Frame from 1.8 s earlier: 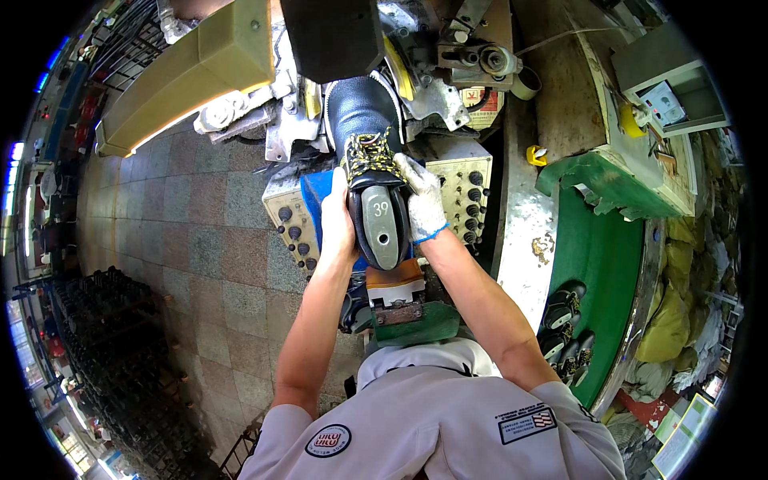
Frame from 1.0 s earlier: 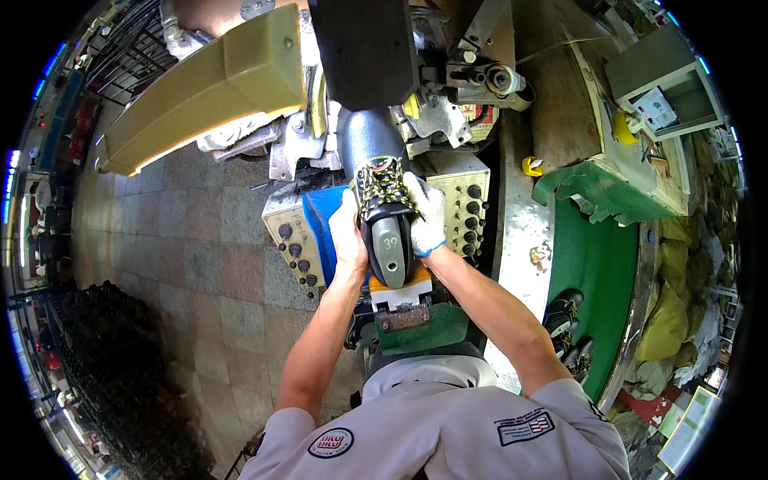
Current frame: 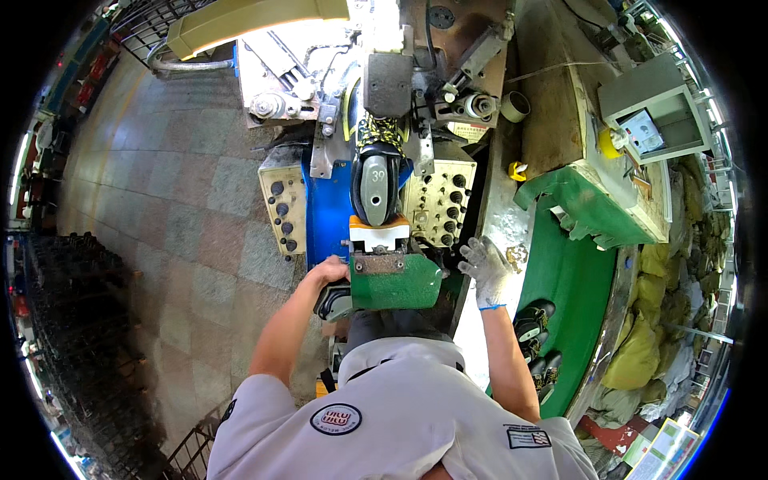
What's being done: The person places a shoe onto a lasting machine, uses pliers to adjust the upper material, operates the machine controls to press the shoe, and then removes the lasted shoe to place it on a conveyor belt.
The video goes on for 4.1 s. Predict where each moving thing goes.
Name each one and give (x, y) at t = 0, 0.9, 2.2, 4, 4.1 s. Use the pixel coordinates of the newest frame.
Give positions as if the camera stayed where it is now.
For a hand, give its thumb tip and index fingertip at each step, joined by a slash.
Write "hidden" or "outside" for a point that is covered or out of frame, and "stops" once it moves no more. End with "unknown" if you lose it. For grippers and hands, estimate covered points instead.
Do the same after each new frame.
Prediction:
black shoe with yellow laces on a last: (379, 162) (379, 162) hidden (340, 238) (341, 237)
black shoe with yellow laces on a last: (335, 300) (578, 293) (618, 350) (501, 314) (502, 313)
left hand: (354, 277)/(351, 272) (491, 256)/(477, 232) (614, 344)/(618, 322) (349, 229)/(333, 237) (350, 231)/(337, 235)
right hand: (491, 248)/(484, 239) (542, 258)/(527, 218) (593, 336)/(574, 305) (505, 306)/(507, 300) (505, 305)/(507, 300)

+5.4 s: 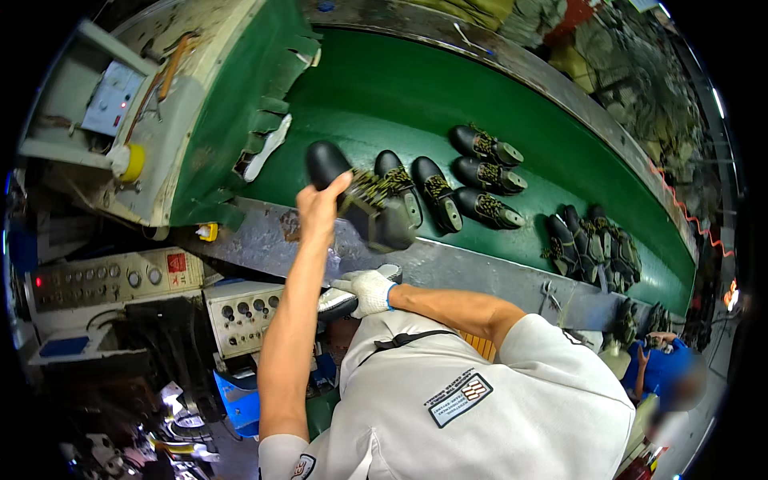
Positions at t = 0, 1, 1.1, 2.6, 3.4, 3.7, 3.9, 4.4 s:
black shoe with yellow laces on a last: (364, 198) (480, 162) stops
black shoe with yellow laces on a last: (348, 295) (256, 333) (253, 340) (265, 401) (244, 372) (247, 377) (249, 394) (259, 394)
left hand: (347, 180)/(341, 181) (285, 370)/(257, 352) (285, 371)/(259, 356) (267, 409)/(256, 359) (246, 409)/(239, 369) (217, 418)/(210, 384) (205, 420)/(192, 380) (224, 398)/(208, 383)
right hand: (358, 312)/(334, 281) (256, 359)/(249, 321) (251, 368)/(244, 326) (235, 411)/(220, 384) (266, 417)/(225, 341) (273, 389)/(229, 338) (279, 385)/(233, 350) (287, 383)/(243, 349)

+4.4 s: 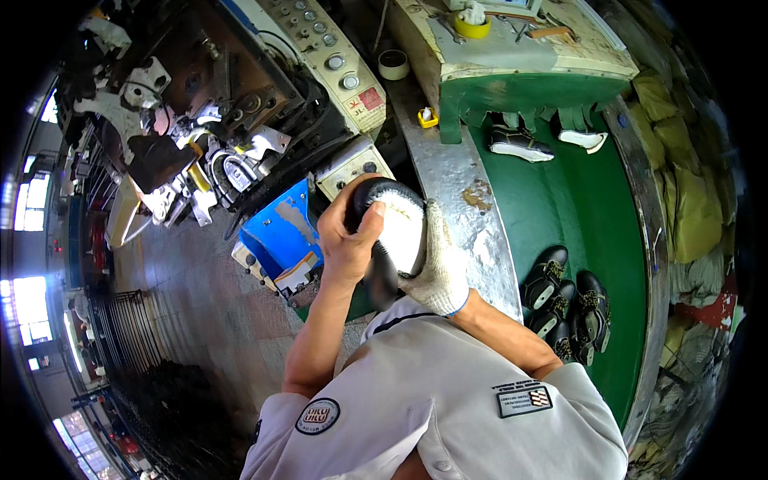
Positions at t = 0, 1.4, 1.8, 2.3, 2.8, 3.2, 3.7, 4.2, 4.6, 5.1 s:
black shoe with yellow laces on a last: (390, 240) (421, 247) (433, 246) (452, 237) (452, 239) (447, 236) (467, 237) (475, 237) (460, 230) (409, 220)
left hand: (381, 204)/(377, 179) (421, 163)/(429, 162) (445, 173)/(442, 149) (469, 193)/(454, 145) (466, 188)/(449, 148) (461, 193)/(446, 154) (483, 221)/(481, 180) (490, 224)/(491, 183) (473, 223)/(448, 177) (419, 271)/(397, 247)
right hand: (397, 261)/(430, 204) (423, 302)/(420, 206) (441, 290)/(420, 212) (474, 277)/(437, 203) (481, 261)/(441, 203) (459, 252)/(438, 212) (466, 250)/(454, 208) (467, 253)/(459, 207) (464, 233)/(462, 213) (424, 214)/(413, 205)

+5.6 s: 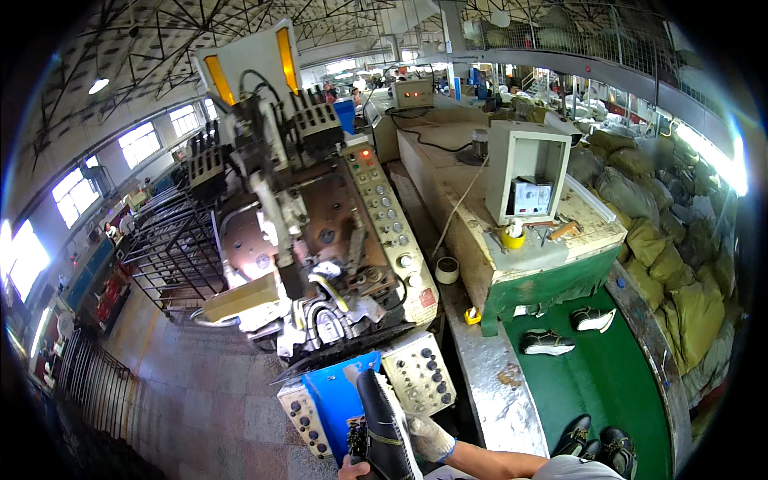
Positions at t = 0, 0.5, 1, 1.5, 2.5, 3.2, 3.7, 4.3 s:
black shoe with yellow laces on a last: (384, 430) (274, 474) (223, 462) (195, 417) (157, 342) (161, 312) (166, 330) (186, 423)
left hand: (377, 455)/(364, 437) outside/(249, 469) (204, 454)/(203, 442) (185, 412)/(189, 404) (153, 338)/(154, 333) (152, 316)/(167, 323) (160, 329)/(171, 340) (180, 414)/(196, 430)
right hand: (413, 422)/(382, 417) (263, 472)/(272, 451) (200, 458)/(213, 444) (175, 410)/(193, 402) (153, 341)/(165, 337) (158, 301)/(167, 303) (163, 314)/(175, 320) (185, 427)/(197, 418)

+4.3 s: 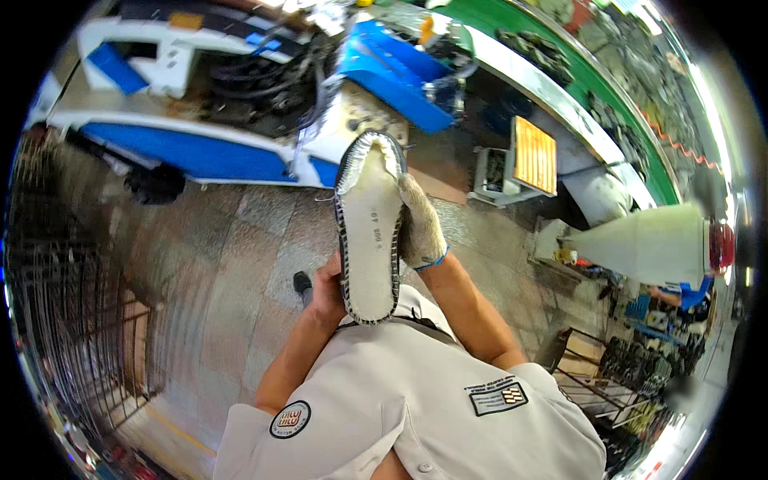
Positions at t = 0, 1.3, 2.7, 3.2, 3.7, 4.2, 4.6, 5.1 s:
black shoe with yellow laces on a last: (370, 228) (537, 66) (502, 20) (498, 35) (514, 53) (510, 64) (511, 70) (515, 64)
left hand: (340, 258)/(368, 243) (538, 59)/(525, 58) outside outside (429, 19)/(416, 19) (438, 38)/(424, 44) (440, 33)/(422, 40) (436, 39)/(424, 35)
right hand: (407, 179)/(377, 178) (545, 64)/(523, 56) (498, 9)/(489, 18) (492, 23)/(486, 30) (507, 46)/(508, 45) (499, 59)/(504, 58) (496, 61)/(504, 61) (568, 93)/(578, 94)

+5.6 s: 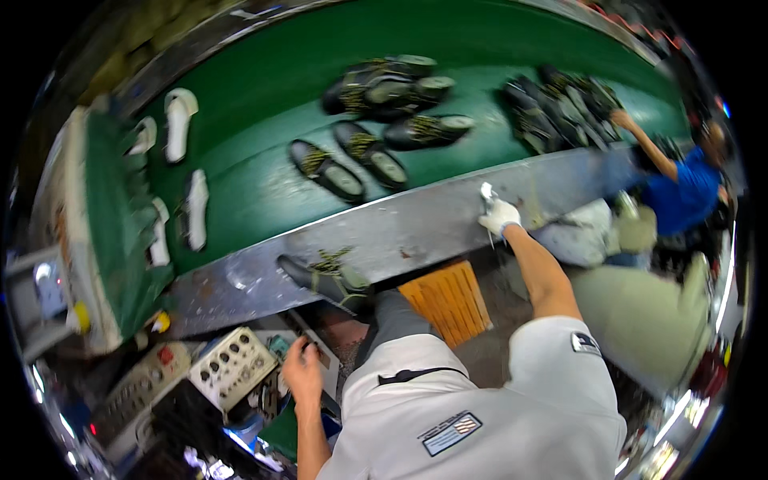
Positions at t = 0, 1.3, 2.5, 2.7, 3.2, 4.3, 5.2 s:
black shoe with yellow laces on a last: (326, 283) (272, 353) (226, 460) (226, 458) (221, 455) (214, 470) (216, 469)
metal lasting pliers: (491, 210) (251, 419) (222, 466) (231, 453) (231, 463) (224, 448) (230, 467)
left hand: (310, 348)/(304, 341) (279, 424)/(277, 411) (237, 474)/(216, 473) (240, 462)/(232, 462) (238, 465)/(254, 455) (236, 450)/(234, 445) (237, 465)/(248, 460)
right hand: (484, 217)/(493, 211) (257, 337)/(253, 325) (226, 454)/(206, 430) (228, 454)/(209, 431) (215, 445)/(208, 431) (211, 457)/(183, 437) (197, 454)/(188, 436)

